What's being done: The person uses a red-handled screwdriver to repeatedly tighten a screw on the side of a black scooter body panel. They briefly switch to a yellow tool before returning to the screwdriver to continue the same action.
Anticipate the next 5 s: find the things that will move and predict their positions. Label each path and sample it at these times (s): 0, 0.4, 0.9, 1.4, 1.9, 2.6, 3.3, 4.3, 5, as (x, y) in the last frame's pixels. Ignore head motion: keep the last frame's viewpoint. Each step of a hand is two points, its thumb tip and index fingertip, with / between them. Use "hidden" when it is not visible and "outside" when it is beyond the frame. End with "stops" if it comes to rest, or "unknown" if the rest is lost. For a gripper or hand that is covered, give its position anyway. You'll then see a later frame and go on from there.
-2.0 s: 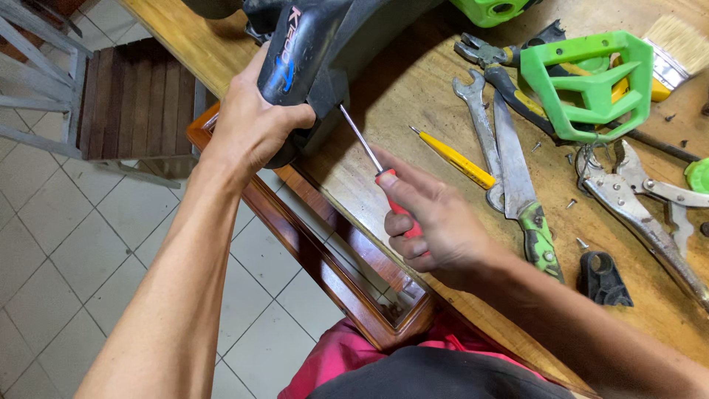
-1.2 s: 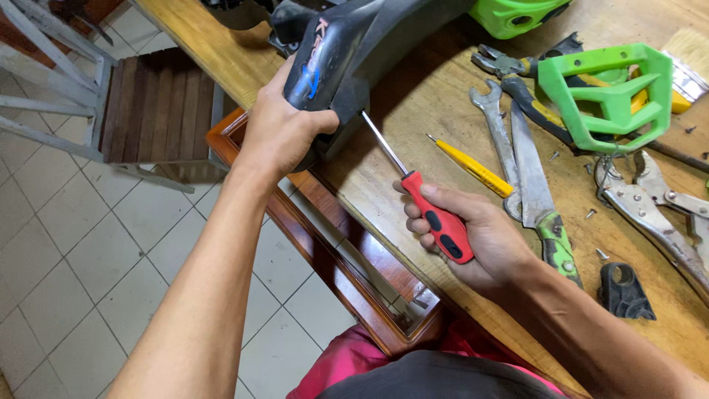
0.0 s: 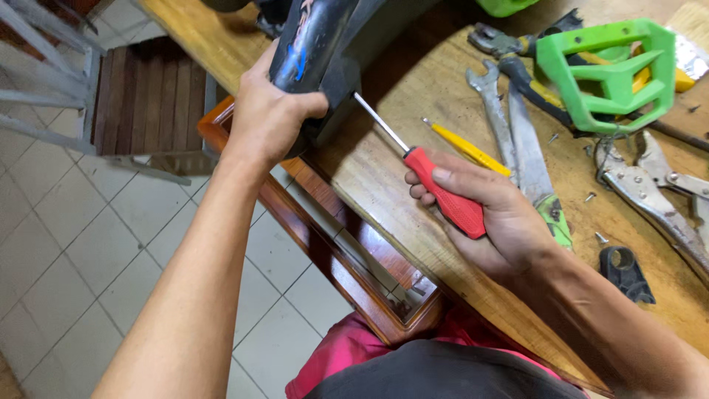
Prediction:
black scooter body panel: (338, 33) (333, 44) (330, 48) (333, 32) (339, 20) (338, 34) (338, 32) (336, 34) (332, 40)
left hand: (323, 100)/(313, 47) (322, 101)/(310, 32) (318, 100)/(313, 47) (321, 98)/(311, 46) (322, 99)/(312, 40) (323, 98)/(313, 45) (323, 97)/(316, 51) (320, 93)/(315, 55) (318, 96)/(314, 61)
right hand: (440, 168)/(414, 155) (429, 152)/(413, 161) (416, 166)/(400, 145) (434, 173)/(407, 140) (434, 147)/(420, 163) (417, 184)/(413, 149) (422, 160)/(390, 164) (440, 155)/(396, 154) (425, 182)/(426, 170)

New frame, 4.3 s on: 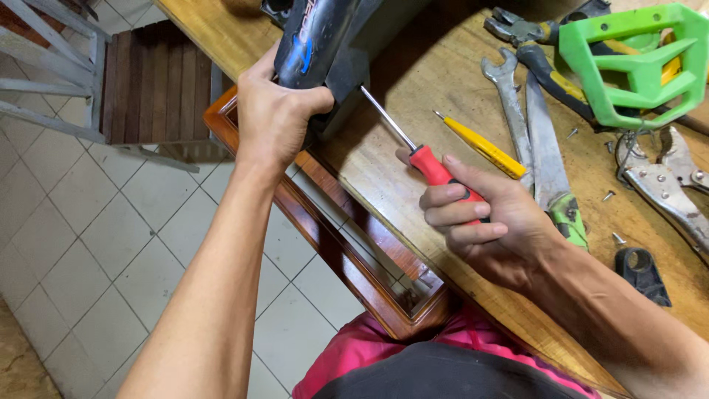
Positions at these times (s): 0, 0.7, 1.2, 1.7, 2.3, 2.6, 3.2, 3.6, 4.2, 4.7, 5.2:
red-handled screwdriver: (421, 157) (423, 160) (427, 152) (425, 150) (428, 147) (414, 158) (422, 148) (418, 153) (422, 143) (418, 150) (418, 151)
left hand: (327, 93)/(322, 52) (325, 96)/(320, 59) (326, 92)/(322, 52) (325, 92)/(319, 54) (325, 93)/(320, 54) (325, 93)/(317, 69) (320, 94)/(316, 59) (320, 94)/(316, 63) (318, 91)/(314, 66) (318, 86)/(312, 60) (320, 89)/(315, 57)
right hand: (455, 157)/(408, 155) (438, 185)/(439, 171) (453, 128)/(416, 152) (434, 176)/(433, 142) (463, 138)/(408, 149) (420, 176)/(405, 160) (458, 151)/(429, 156) (426, 171)/(425, 161) (467, 146)/(431, 161) (419, 172)/(422, 140) (438, 144)/(407, 161)

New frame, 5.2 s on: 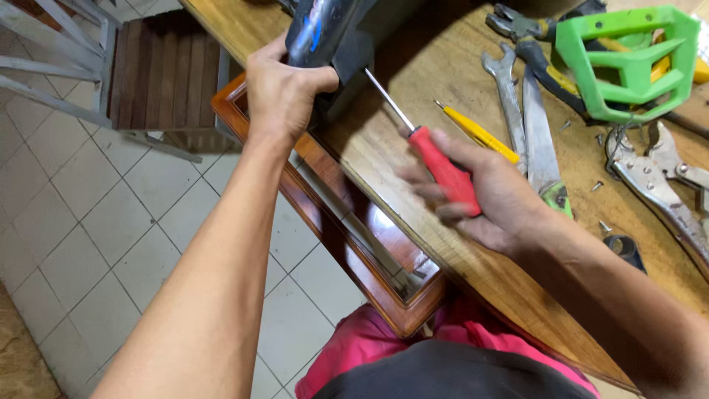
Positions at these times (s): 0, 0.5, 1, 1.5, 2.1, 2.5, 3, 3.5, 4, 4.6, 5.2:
right hand: (440, 132)/(409, 149) (453, 147)/(425, 127) (437, 155)/(432, 154) (453, 137)/(426, 136) (458, 138)/(427, 138) (432, 144)/(414, 162) (440, 135)/(416, 144) (444, 144)/(411, 135) (426, 148)/(415, 131) (438, 120)/(398, 132) (454, 129)/(418, 141)

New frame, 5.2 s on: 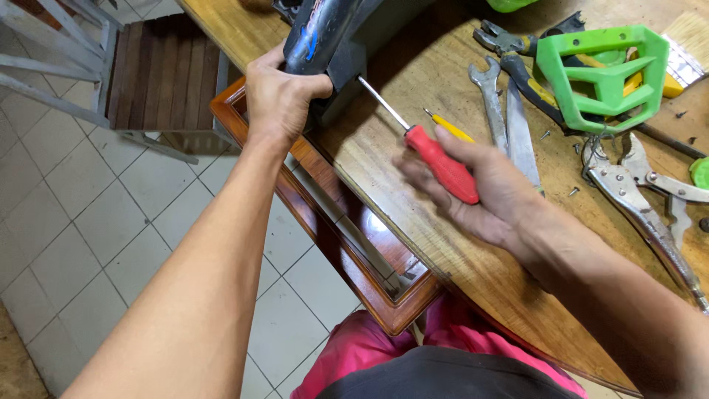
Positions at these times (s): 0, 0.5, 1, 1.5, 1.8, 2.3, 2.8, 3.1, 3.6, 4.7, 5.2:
red-handled screwdriver: (415, 137) (414, 134) (416, 134) (418, 131) (409, 135) (409, 133) (410, 131) (410, 131) (409, 130) (406, 132) (401, 137)
black scooter body panel: (346, 24) (341, 21) (345, 20) (347, 19) (342, 20) (340, 27) (341, 26) (338, 31) (336, 32) (333, 20) (334, 15)
right hand: (445, 134)/(412, 145) (442, 135)/(416, 131) (425, 141)/(414, 149) (425, 127)/(407, 154) (427, 135)/(407, 156) (409, 158)/(414, 136) (409, 139)/(411, 141) (413, 132)/(418, 161) (466, 137)/(426, 165) (404, 145)/(411, 130) (421, 149)/(406, 156)

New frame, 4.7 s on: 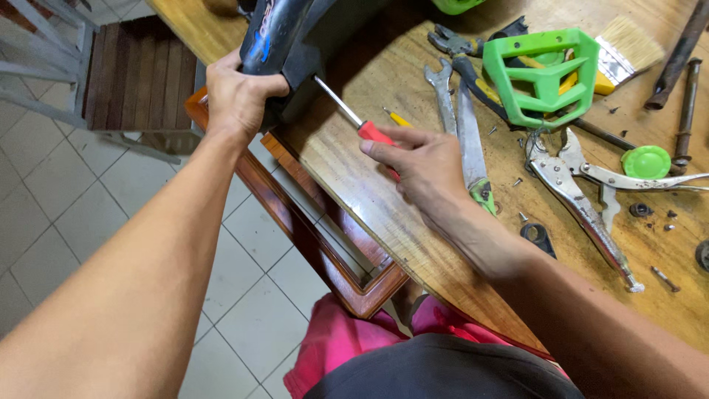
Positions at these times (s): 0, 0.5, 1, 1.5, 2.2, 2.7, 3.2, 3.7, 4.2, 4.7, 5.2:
black scooter body panel: (298, 24) (298, 20) (305, 11) (301, 18) (298, 28) (296, 30) (297, 31) stops
right hand: (365, 143)/(374, 129) (383, 147)/(370, 154) (376, 157)/(378, 146) (375, 158)/(382, 139) (363, 144)/(371, 152) (386, 117)/(377, 155) (375, 114)/(371, 153) (384, 123)/(375, 149) (384, 120)/(377, 152) (371, 137)/(373, 136) (366, 136)/(371, 143)

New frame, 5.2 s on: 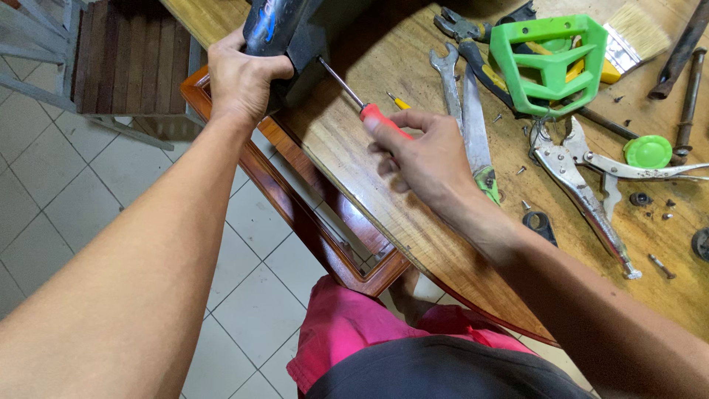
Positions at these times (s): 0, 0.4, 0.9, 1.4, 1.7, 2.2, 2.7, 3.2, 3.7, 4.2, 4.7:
black scooter body panel: (302, 18) (301, 19) (300, 18) (300, 19) (300, 20) (300, 21) (299, 21) (299, 15) outside outside outside
right hand: (373, 124)/(377, 132) (367, 138)/(379, 127) (370, 135)/(377, 126) (372, 143)/(380, 134) (372, 141)/(380, 128) (381, 120)/(378, 120) (388, 112)/(384, 142) (408, 104)/(369, 136) (419, 101)/(393, 131) (397, 116)/(376, 152) (405, 113)/(381, 151)

